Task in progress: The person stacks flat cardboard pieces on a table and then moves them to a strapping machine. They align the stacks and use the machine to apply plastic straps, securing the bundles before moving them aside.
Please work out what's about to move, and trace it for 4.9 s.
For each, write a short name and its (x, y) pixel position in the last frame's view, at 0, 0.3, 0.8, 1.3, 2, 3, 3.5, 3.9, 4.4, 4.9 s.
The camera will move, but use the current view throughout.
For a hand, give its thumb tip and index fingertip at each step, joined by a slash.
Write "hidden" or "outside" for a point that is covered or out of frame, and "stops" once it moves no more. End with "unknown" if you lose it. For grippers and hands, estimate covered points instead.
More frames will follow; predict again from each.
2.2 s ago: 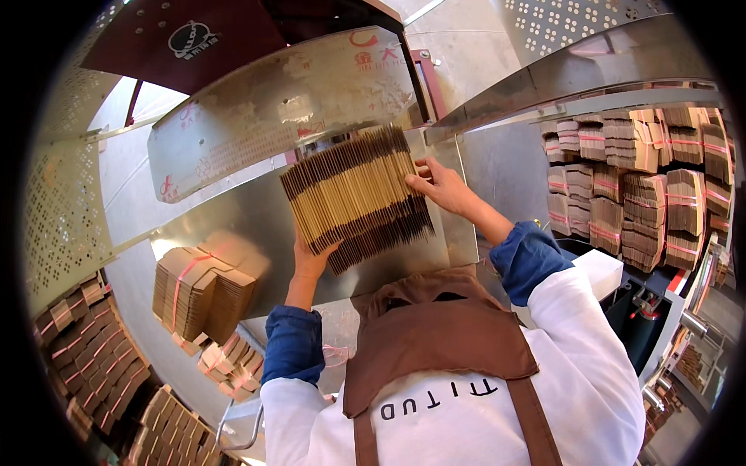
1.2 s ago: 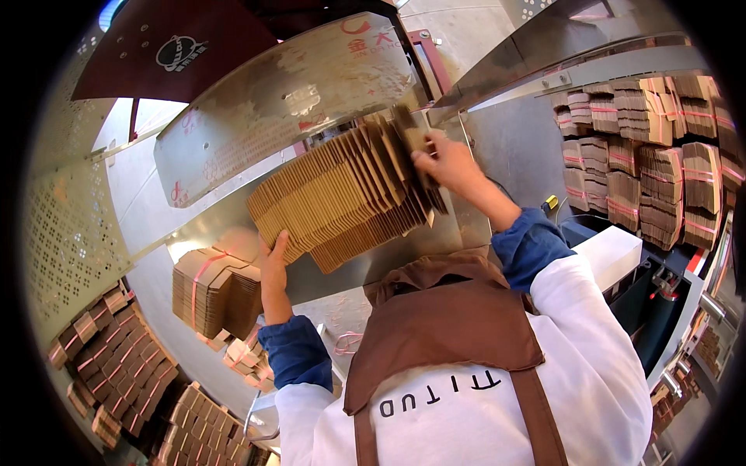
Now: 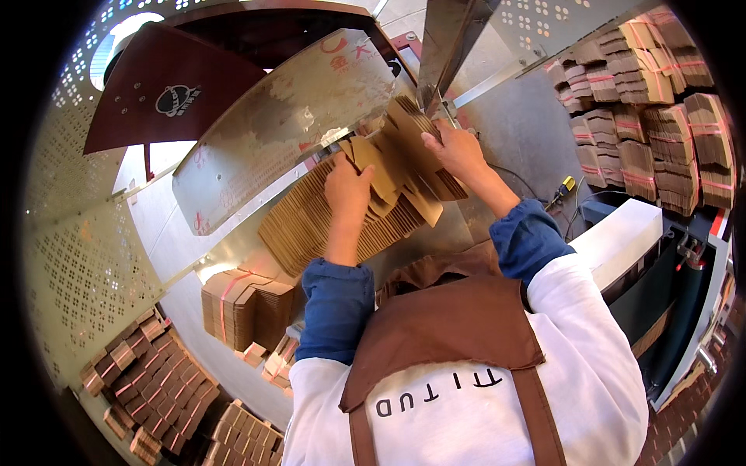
stack of flat cardboard blanks: (344, 198) (351, 240) (328, 241) (328, 241) (328, 241) (328, 241) (328, 241) (328, 241) (328, 241) (358, 209)
flat cardboard box blank: (375, 169) (366, 188) (340, 251) (367, 400) (484, 448) (484, 448) hidden hidden hidden hidden
flat cardboard box blank: hidden hidden hidden hidden (412, 449) outside (349, 392) (366, 295) (362, 195) (424, 167)
left hand: (367, 167)/(345, 158) (320, 200)/(318, 197) (358, 334)/(358, 336) (405, 387)/(391, 380) (432, 447)/(425, 455) outside (369, 422)/(350, 426) (352, 336)/(344, 322) (342, 231)/(332, 219) (340, 222)/(316, 217)
right hand: (424, 136)/(437, 129) (421, 134)/(435, 125) (380, 171)/(370, 204) (364, 348)/(357, 347) (386, 407)/(381, 402) (378, 442)/(395, 437) (365, 380)/(363, 376) (404, 269)/(397, 258) (425, 194)/(424, 165) (471, 159)/(472, 143)

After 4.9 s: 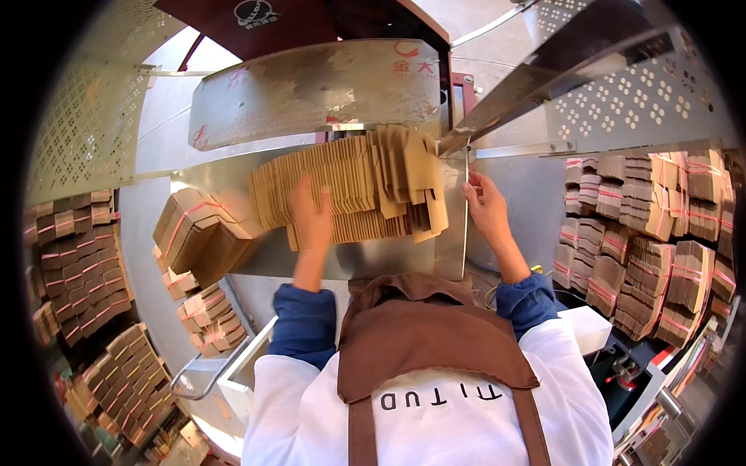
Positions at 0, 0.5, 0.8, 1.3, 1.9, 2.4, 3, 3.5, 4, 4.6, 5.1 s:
stack of flat cardboard blanks: (347, 186) (340, 193) (336, 193) (350, 192) (340, 173) (346, 176) (348, 175) (350, 217) (296, 191) stops
flat cardboard box blank: hidden hidden hidden hidden hidden hidden hidden (360, 171) (374, 189) (359, 156) (366, 160)
left hand: (325, 191)/(306, 177) (270, 193)/(271, 189) (271, 205)/(259, 201) (258, 198)/(259, 206) (307, 186)/(303, 179) (364, 184)/(363, 178) (393, 182)/(382, 172) (317, 184)/(319, 175) (322, 224)/(325, 224) (287, 206)/(287, 192) (301, 182)/(290, 162)
right hand: (466, 186)/(472, 176) (443, 176)/(445, 164) (439, 177)/(442, 167) (448, 178)/(451, 171) (397, 196)/(425, 153) (385, 195)/(409, 151) (406, 189)/(426, 152) (435, 177)/(451, 151) (453, 152)/(427, 156) (438, 179)/(422, 168) (442, 189)/(427, 177)

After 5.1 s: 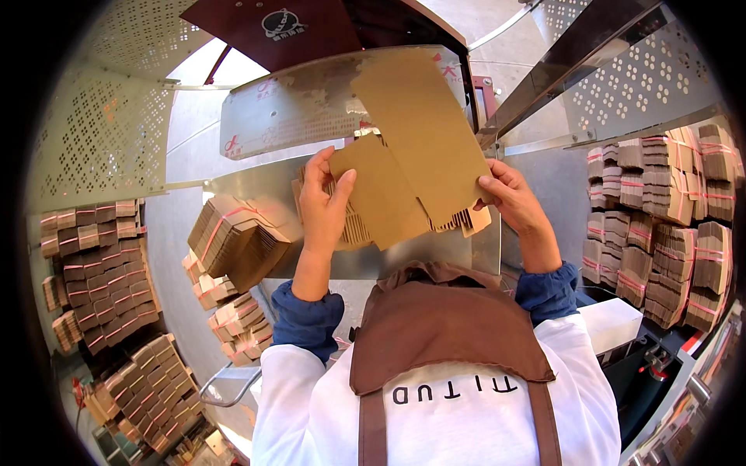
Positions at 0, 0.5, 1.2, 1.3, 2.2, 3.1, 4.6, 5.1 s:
stack of flat cardboard blanks: (356, 221) (356, 221) (356, 221) (356, 221) (356, 221) (356, 221) (396, 164) (407, 161)
flat cardboard box blank: (410, 151) (432, 203) (410, 203) (408, 209) (396, 203) (466, 168) hidden hidden
left hand: (349, 174)/(337, 155) (386, 214)/(385, 211) (379, 202)/(385, 195) (379, 188)/(385, 180) (360, 181)/(362, 173) (438, 158)/(457, 157) (378, 178)/(370, 167) (373, 215)/(367, 176)
right hand: (482, 177)/(467, 167) (481, 182)/(465, 183) (430, 173)/(427, 180) (424, 173)/(417, 184) (423, 176)/(416, 176) (533, 191)/(528, 186) (486, 166)/(485, 162) (480, 164)/(480, 159)

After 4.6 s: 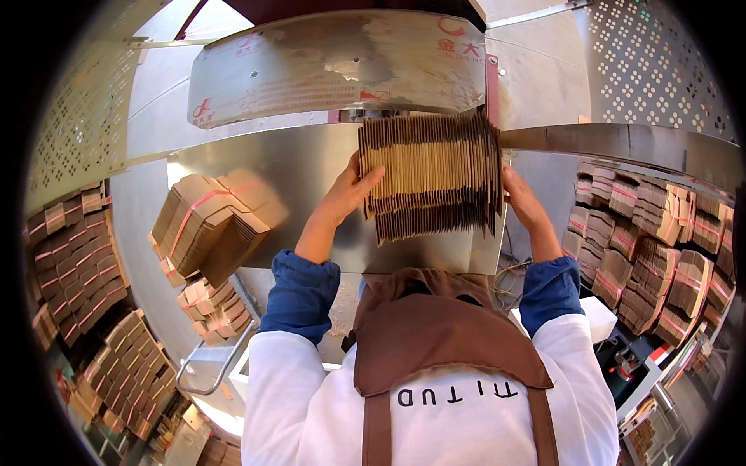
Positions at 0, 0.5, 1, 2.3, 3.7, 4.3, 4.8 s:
stack of flat cardboard blanks: (431, 175) (448, 163) (447, 153) (422, 246) (418, 182) (448, 211) (414, 257)
left hand: (385, 169)/(370, 150) (379, 216)/(365, 160) (385, 236)/(381, 159) (367, 222)/(362, 210) (362, 226)/(350, 198) (438, 238)/(437, 177) (447, 230)/(433, 183)
right hand: (506, 169)/(499, 158) (500, 164)/(493, 153) (508, 170)/(498, 156) (454, 214)/(462, 207) (463, 175)/(451, 174) (478, 186)/(474, 189) (477, 170)/(492, 127)

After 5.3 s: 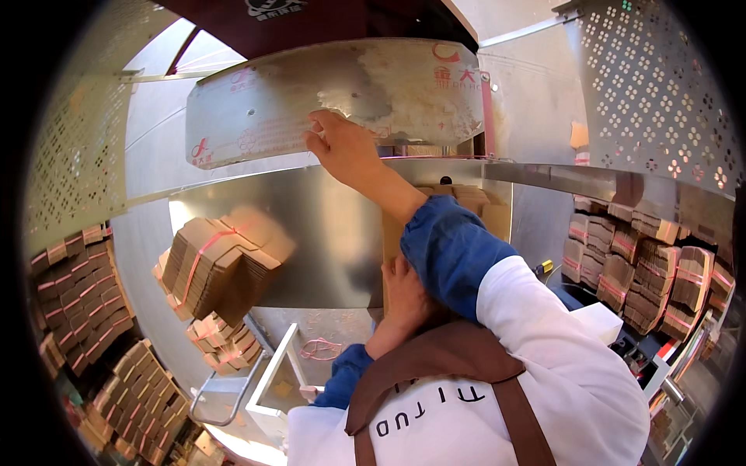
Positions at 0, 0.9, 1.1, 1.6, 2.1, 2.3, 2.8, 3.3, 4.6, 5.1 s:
stack of flat cardboard blanks: (449, 221) (446, 225) (428, 232) (428, 239) (359, 244) (367, 242) (462, 190) (449, 184) (447, 151) (435, 138)
left hand: (439, 285)/(438, 258) (430, 287)/(428, 266) (443, 276)/(443, 246) (450, 282)/(447, 234) (346, 285)/(319, 243) (352, 278)/(325, 239) (430, 229)/(403, 183) (427, 225)/(403, 189) (421, 185)/(403, 159) (413, 175)/(396, 152)
right hand: (311, 136)/(317, 118) (337, 112)/(343, 100) (385, 124)/(381, 110) (476, 201)/(463, 212) (418, 236)/(419, 219) (420, 235)/(419, 216) (523, 204)/(510, 199) (469, 238)/(485, 218) (469, 205)/(486, 193) (459, 196)/(485, 177)

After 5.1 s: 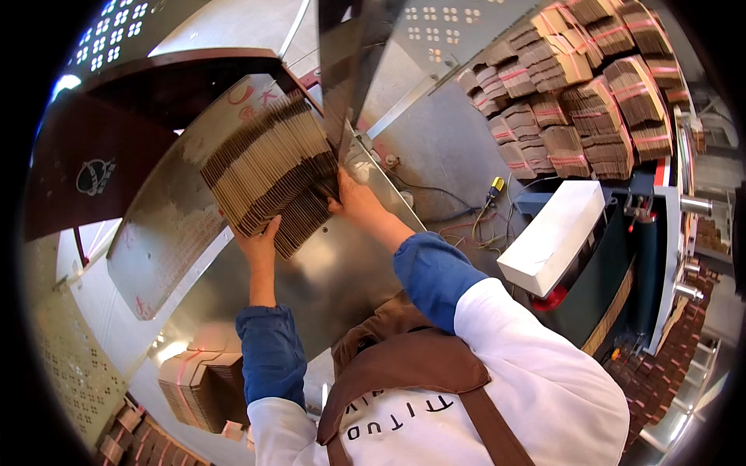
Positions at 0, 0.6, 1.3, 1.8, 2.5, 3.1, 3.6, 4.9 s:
stack of flat cardboard blanks: (272, 172) (271, 173) (276, 175) (292, 164) (297, 159) (296, 153) (298, 158) (297, 162)
left hand: (278, 217)/(255, 208) (273, 216)/(248, 207) (284, 215)/(244, 204) (287, 213)/(245, 201) (288, 211)/(247, 200) stops
right hand: (329, 202)/(340, 166) (325, 202)/(335, 168) (335, 198)/(344, 168) (341, 196)/(347, 172) (347, 194)/(356, 173) (344, 197)/(351, 173) stops

